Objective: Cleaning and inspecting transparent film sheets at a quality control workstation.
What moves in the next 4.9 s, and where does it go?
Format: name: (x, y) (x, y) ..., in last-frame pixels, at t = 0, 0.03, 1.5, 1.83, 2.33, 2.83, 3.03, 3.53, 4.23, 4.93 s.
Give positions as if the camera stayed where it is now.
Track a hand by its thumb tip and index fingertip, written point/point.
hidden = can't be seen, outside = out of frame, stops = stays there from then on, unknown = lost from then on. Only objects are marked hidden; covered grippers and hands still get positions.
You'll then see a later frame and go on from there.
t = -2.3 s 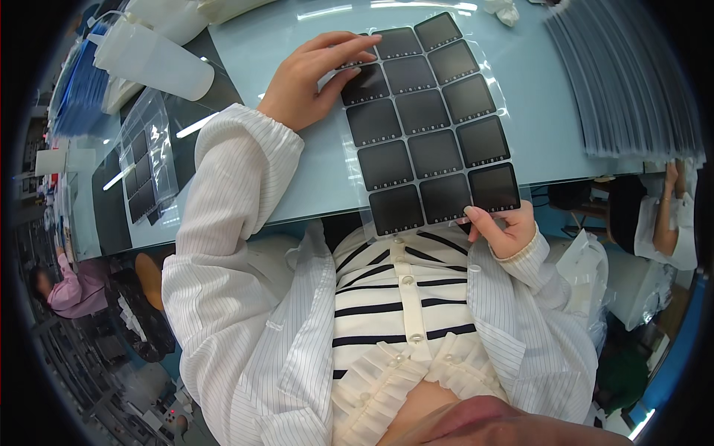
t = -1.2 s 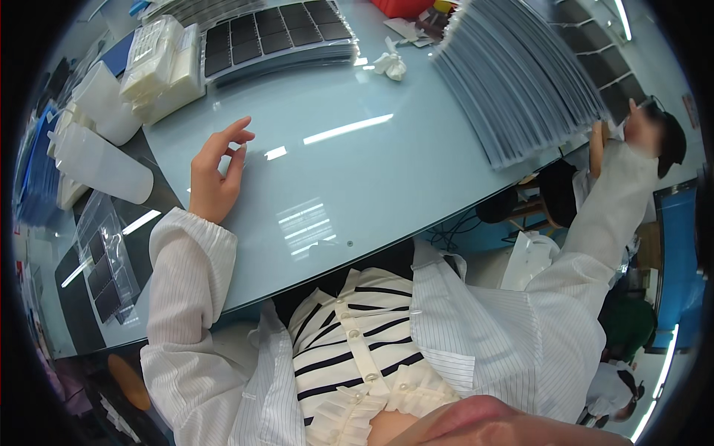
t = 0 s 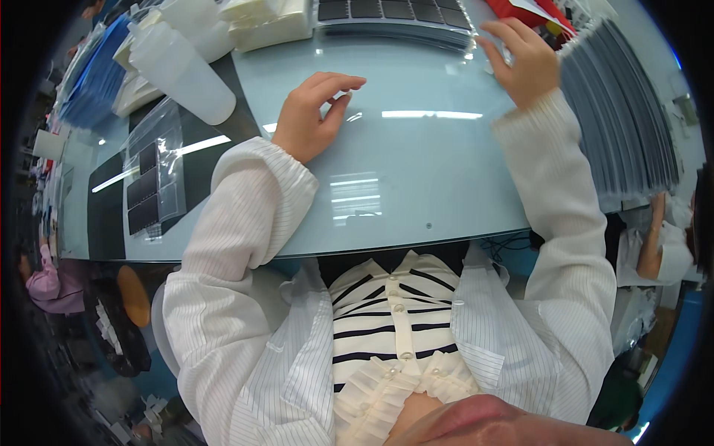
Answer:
clear film sheet with black panels: (393, 8) (393, 8) (403, 64) (385, 151) (398, 168) (412, 169) stops
left hand: (339, 99)/(359, 85) (341, 98)/(361, 84) (332, 76)/(344, 74) (326, 88)/(329, 88) (324, 97)/(332, 88) (316, 101)/(321, 71) (316, 101)/(317, 65) (310, 105)/(316, 65) (301, 104)/(305, 65) (297, 102)/(299, 63)
right hand: (491, 49)/(495, 31) (475, 40)/(480, 21) (421, 134)/(416, 117) (423, 210)/(415, 170) (457, 128)/(460, 134) (478, 160)/(493, 163) (482, 160)/(490, 160) (482, 156)/(485, 152) (483, 157)/(486, 153) (490, 125)/(478, 122)

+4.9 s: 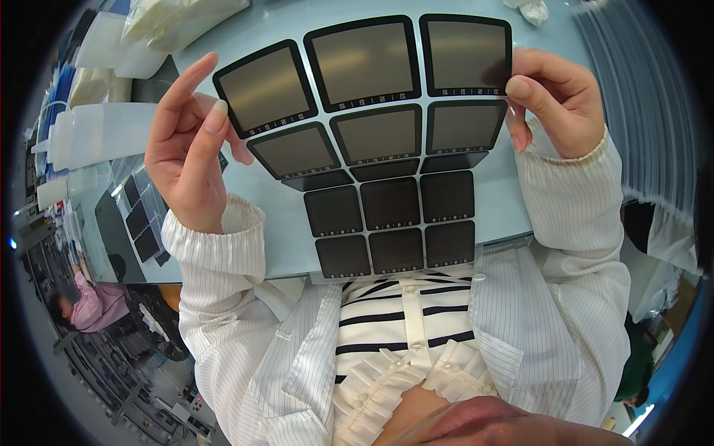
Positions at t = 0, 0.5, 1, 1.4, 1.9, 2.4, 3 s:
clear film sheet with black panels: (385, 169) (403, 158) (411, 160) (414, 159) (422, 158) (427, 151) (435, 143)
left hand: (218, 113)/(211, 57) (285, 153)/(288, 148) (285, 156)/(285, 170) (286, 160)/(294, 162) (291, 168)/(302, 162) (291, 159)/(291, 165) (289, 160)/(287, 166)
right hand: (511, 85)/(492, 80) (552, 66)/(531, 35) (559, 45)/(536, 34) (568, 54)/(545, 29) (578, 60)/(557, 28) (585, 59)/(563, 27) (593, 56)/(572, 24)

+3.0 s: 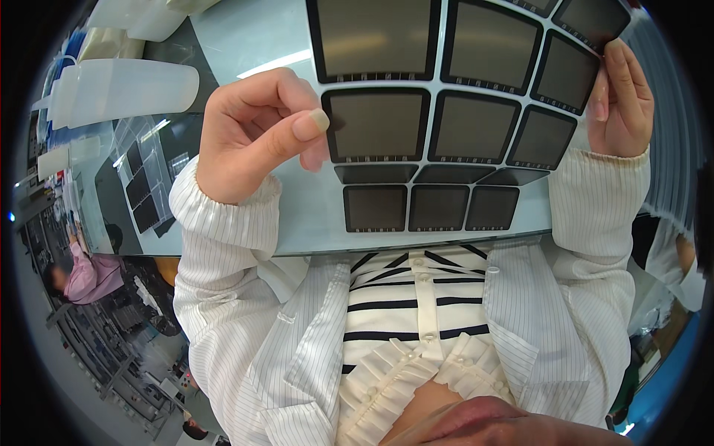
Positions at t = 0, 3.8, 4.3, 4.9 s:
clear film sheet with black panels: (473, 128) (512, 53) (487, 50) (470, 45)
left hand: (320, 127)/(315, 135) (282, 77)/(301, 36) (262, 80)/(280, 37) (311, 78)/(325, 33)

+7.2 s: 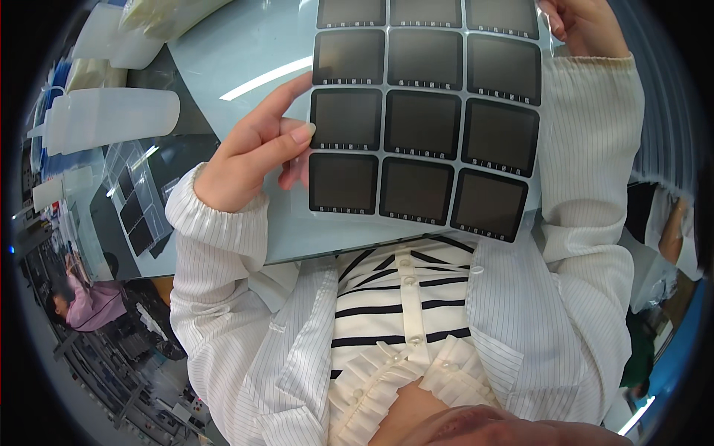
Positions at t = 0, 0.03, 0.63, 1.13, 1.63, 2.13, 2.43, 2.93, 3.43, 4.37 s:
clear film sheet with black panels: (425, 59) (426, 61) (427, 72) (425, 72) (421, 80) (402, 99) (400, 110) stops
crumpled white wiping cloth: hidden hidden hidden hidden hidden hidden outside (416, 44) (398, 27) hidden
left hand: (303, 130)/(319, 81) (304, 131)/(319, 81) (314, 143)/(319, 98) (319, 148)/(324, 108) (319, 156)/(326, 114) (331, 186)/(307, 208) (334, 200)/(299, 221) (284, 109)/(287, 89) (296, 108)/(303, 53) (300, 39)/outside
right hand: outside outside outside outside outside (466, 19)/outside outside (448, 41)/(428, 19) (416, 27)/(422, 11) (463, 80)/(482, 82)

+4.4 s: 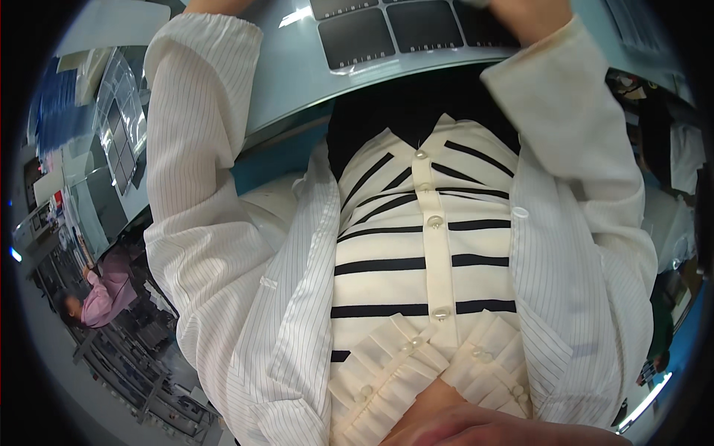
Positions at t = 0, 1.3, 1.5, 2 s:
crumpled white wiping cloth: hidden (357, 13) (351, 31) (441, 32)
right hand: outside (388, 9)/(418, 1) (386, 17)/(411, 2) (454, 25)/(432, 11)

